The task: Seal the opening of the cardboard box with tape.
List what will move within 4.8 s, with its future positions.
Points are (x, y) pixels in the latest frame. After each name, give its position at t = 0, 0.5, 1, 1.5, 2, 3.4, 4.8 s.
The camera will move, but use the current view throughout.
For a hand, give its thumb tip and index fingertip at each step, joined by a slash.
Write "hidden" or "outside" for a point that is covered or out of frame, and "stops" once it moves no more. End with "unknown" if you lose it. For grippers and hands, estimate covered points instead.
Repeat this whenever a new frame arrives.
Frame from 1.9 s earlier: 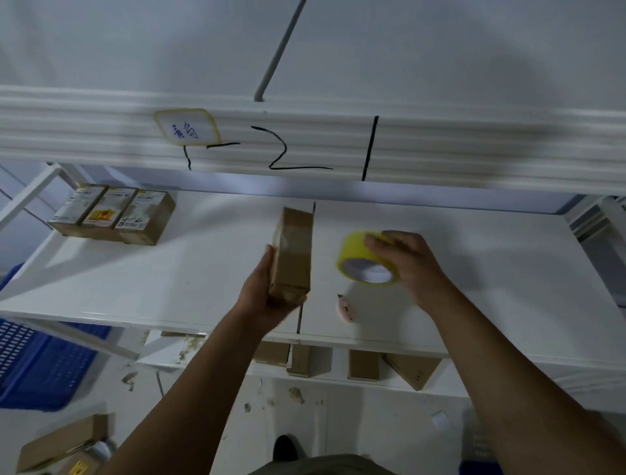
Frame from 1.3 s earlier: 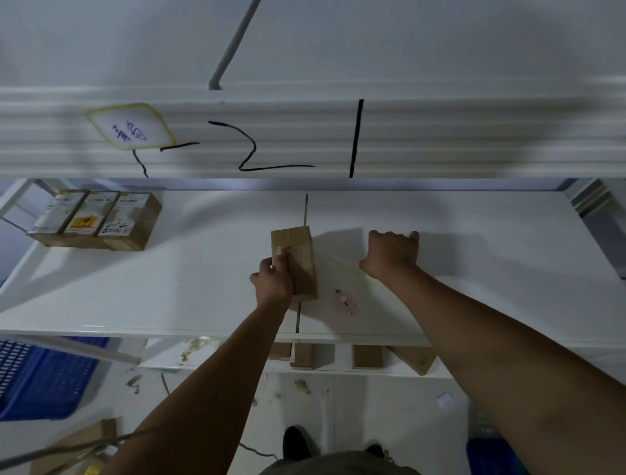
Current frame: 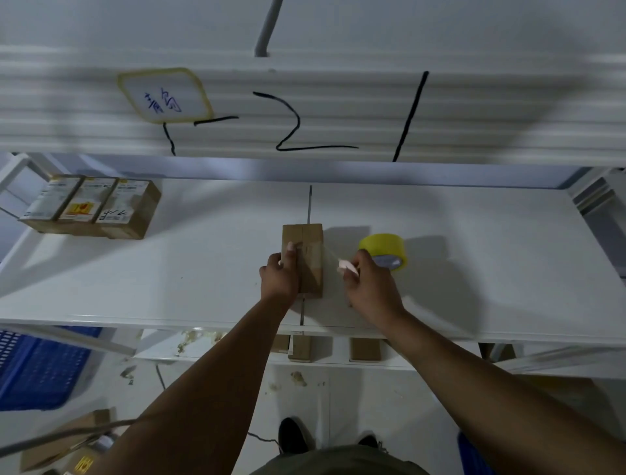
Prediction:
small brown cardboard box with white label: (303, 260) (297, 255) (302, 257) (314, 249) (316, 256) (287, 279) (287, 279)
yellow tape roll: (383, 252) (383, 252) (383, 252) (383, 252) (383, 252) (386, 251) (401, 241)
small pink paper cutter: (348, 267) (336, 276) (345, 290) stops
left hand: (288, 242)/(284, 255) (279, 242)/(284, 256) (287, 239)/(289, 253) (300, 228)/(297, 237) (293, 235)/(307, 247) (288, 247)/(274, 238) (358, 257)/(363, 256)
right hand: (344, 268)/(353, 270) (333, 275)/(339, 281) (329, 251)/(341, 262) (333, 238)/(328, 251) (321, 244)/(328, 269) (339, 248)/(353, 253) (396, 242)/(418, 237)

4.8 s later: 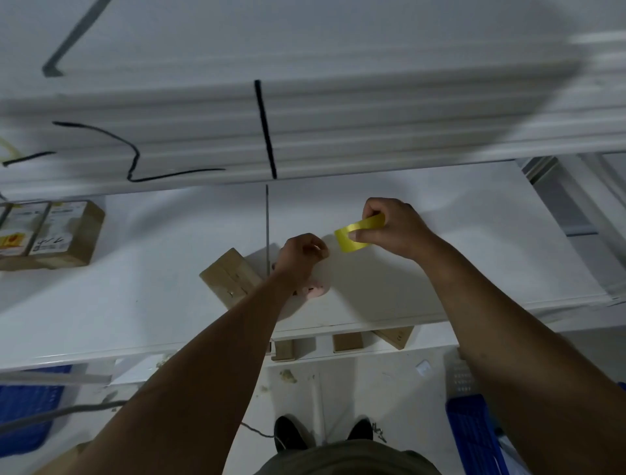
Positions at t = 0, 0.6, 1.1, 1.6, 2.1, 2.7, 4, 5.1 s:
small brown cardboard box with white label: (237, 282) (237, 282) (237, 282) (237, 282) (231, 293) (228, 265) (233, 289) (240, 262)
yellow tape roll: (360, 233) (371, 202) (303, 231) (269, 251) (268, 257) (285, 246) (291, 281) (297, 274)
left hand: (320, 254)/(324, 253) (311, 229)/(319, 217) (221, 290)/(227, 282) (206, 312)/(195, 304) (220, 307)/(214, 301) (199, 248)/(233, 253) (223, 243)/(248, 269) (220, 243)/(249, 257)
right hand: (351, 236)/(372, 229) (369, 196)/(394, 195) (290, 221)/(323, 218) (253, 249)/(283, 237) (249, 254)/(278, 244) (275, 231)/(306, 236) (279, 268)/(304, 285) (280, 244)/(308, 268)

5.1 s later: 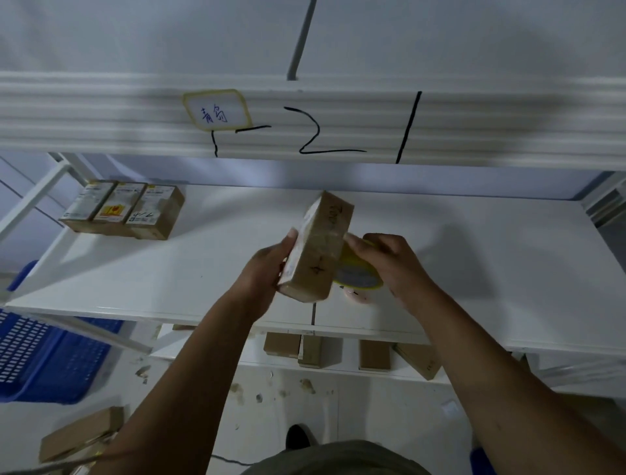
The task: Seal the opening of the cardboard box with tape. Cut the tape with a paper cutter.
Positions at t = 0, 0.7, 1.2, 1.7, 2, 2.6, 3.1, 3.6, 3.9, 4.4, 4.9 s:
small brown cardboard box with white label: (316, 246) (302, 245) (304, 253) (293, 249) (297, 254) (333, 257) (326, 263) stops
yellow tape roll: (359, 266) (352, 255) (382, 274) (377, 254) (419, 263) (419, 276) (422, 265) stops
small pink paper cutter: (357, 295) (357, 295) (357, 295) (357, 295) (357, 295) (357, 295) (357, 295) (358, 284) (358, 277) (358, 263) (371, 272)
left hand: (294, 231)/(313, 248) (293, 226)/(294, 236) (288, 234)/(308, 248) (290, 238)/(307, 244) (295, 243)/(304, 248) (339, 239)/(324, 250) (326, 244)/(309, 251) stops
right hand: (347, 238)/(366, 265) (356, 242)/(384, 264) (361, 251)/(399, 259) (382, 233)/(374, 244) (386, 245)/(427, 252) (392, 266)/(411, 257) (383, 261)/(399, 248) (352, 295)/(358, 284) (354, 279)/(363, 282) (356, 266)/(362, 264) (365, 283)/(369, 271)

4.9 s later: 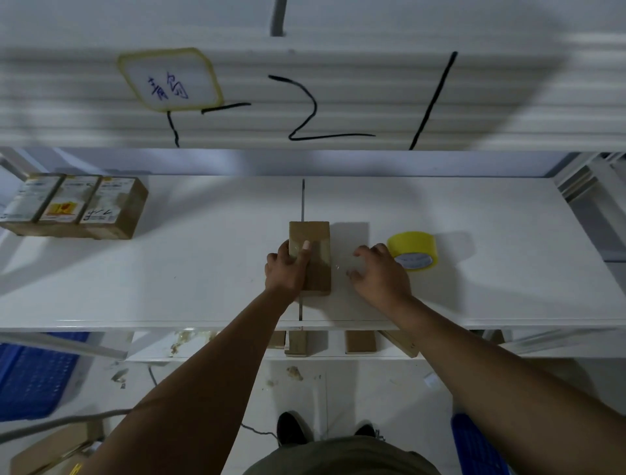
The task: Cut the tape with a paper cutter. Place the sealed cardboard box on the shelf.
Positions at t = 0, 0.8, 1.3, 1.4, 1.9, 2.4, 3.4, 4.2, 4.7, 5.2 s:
small brown cardboard box with white label: (310, 258) (306, 258) (294, 270) (294, 269) (300, 253) (323, 264) (169, 256) (116, 210) (138, 210) (139, 207)
small pink paper cutter: (357, 261) (378, 274) stops
left hand: (308, 239)/(290, 242) (295, 245)/(288, 233) (284, 253)/(289, 242) (290, 253)/(270, 235) (271, 250)/(306, 245) (309, 277)/(315, 260) (157, 307)/(147, 273) (82, 230)/(93, 217) (118, 228)/(120, 219) (113, 225)/(121, 211)
right hand: (352, 273)/(356, 260) (312, 237)/(327, 254) (293, 251)/(307, 263) (295, 251)/(311, 265) (322, 261)/(336, 256) (335, 274)/(345, 259) (187, 301)/(202, 248) (119, 239)/(144, 216) (140, 231)/(153, 219) (143, 222)/(160, 214)

